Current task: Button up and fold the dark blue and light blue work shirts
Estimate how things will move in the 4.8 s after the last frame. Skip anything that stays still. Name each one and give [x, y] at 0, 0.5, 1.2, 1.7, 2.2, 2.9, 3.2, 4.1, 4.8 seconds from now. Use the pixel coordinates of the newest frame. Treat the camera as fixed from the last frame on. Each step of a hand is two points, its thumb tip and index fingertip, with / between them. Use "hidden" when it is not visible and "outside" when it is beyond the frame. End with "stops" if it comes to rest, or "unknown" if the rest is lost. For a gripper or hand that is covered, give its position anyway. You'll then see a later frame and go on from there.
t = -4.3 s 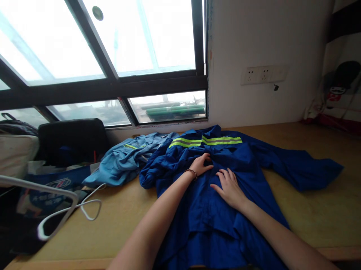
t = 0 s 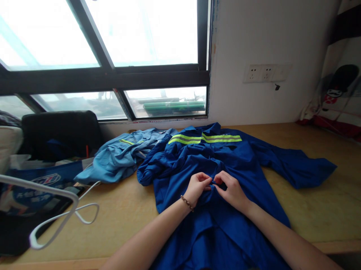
left hand: [215, 179]/[210, 181] [217, 182]/[212, 177] [223, 200]/[225, 185] [214, 183]/[215, 172] [214, 186]/[213, 171] [231, 217]/[229, 211] [228, 230]/[229, 224] [227, 208]/[233, 205] [231, 222]/[228, 211]
right hand: [217, 185]/[215, 184] [216, 181]/[219, 188] [220, 175]/[227, 184] [218, 183]/[218, 176] [227, 197]/[226, 189] [231, 169]/[234, 168] [232, 167]/[233, 165] [236, 164]/[239, 161] [234, 167]/[235, 162]

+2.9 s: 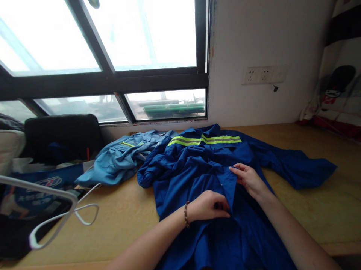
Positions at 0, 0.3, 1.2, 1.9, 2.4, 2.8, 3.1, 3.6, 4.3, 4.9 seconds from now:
left hand: [230, 219]/[228, 212] [228, 232]/[229, 226] [227, 210]/[232, 206] [231, 223]/[228, 213] [222, 209]/[228, 208] [227, 208]/[225, 206] [220, 200]/[220, 197] [217, 187]/[214, 187] [216, 181]/[216, 186] [212, 185]/[210, 181]
right hand: [230, 170]/[233, 169] [231, 168]/[232, 167] [235, 165]/[238, 162] [232, 168]/[234, 163] [219, 193]/[218, 190] [228, 172]/[227, 173] [222, 183]/[221, 181] [218, 186]/[216, 182] [217, 186]/[216, 184] [215, 190]/[217, 187]

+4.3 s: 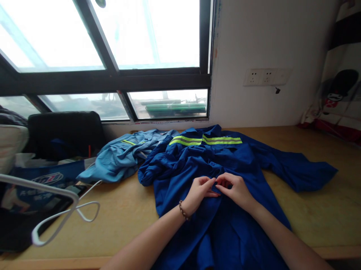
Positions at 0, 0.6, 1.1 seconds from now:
left hand: [217, 181]/[217, 186] [212, 185]/[210, 181] [216, 186]/[213, 180]

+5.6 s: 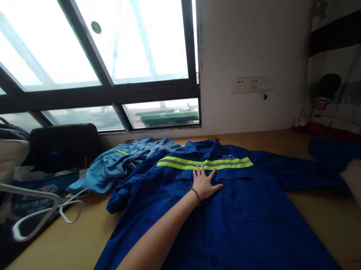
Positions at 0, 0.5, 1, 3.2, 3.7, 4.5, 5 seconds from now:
dark blue work shirt: [217, 206] [230, 210] [227, 208] [225, 207] [221, 207] stops
left hand: [224, 185]/[216, 169] [226, 168]/[225, 163] [222, 169]/[221, 163] [187, 159]/[184, 153] [185, 161]/[181, 156] [145, 151]/[143, 149] [231, 171]/[239, 161]

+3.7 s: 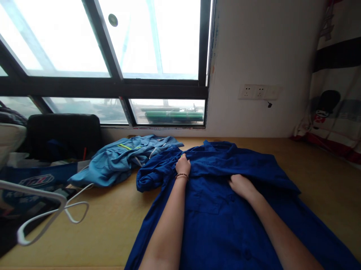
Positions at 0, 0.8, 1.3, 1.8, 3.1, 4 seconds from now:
left hand: [190, 160]/[186, 155] [154, 146]/[151, 145] [239, 172]/[247, 163] [183, 161]/[187, 156] [195, 161]/[189, 152] [201, 155]/[196, 151]
right hand: [224, 176]/[222, 174] [210, 187]/[206, 178] [258, 158]/[243, 152] [256, 165]/[256, 155] [270, 162]/[273, 165] [269, 162]/[278, 155]

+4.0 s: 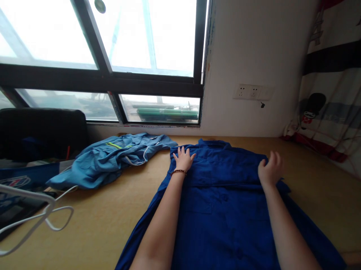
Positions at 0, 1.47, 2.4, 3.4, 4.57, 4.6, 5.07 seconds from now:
dark blue work shirt: [223, 204] [220, 182] [214, 214] [211, 234] [212, 194] stops
left hand: [195, 154]/[190, 150] [178, 126]/[175, 122] [130, 234]/[137, 224] outside [140, 217]/[160, 201] [139, 217]/[160, 201] [129, 223]/[153, 203]
right hand: [262, 161]/[270, 155] [258, 126]/[262, 125] unknown

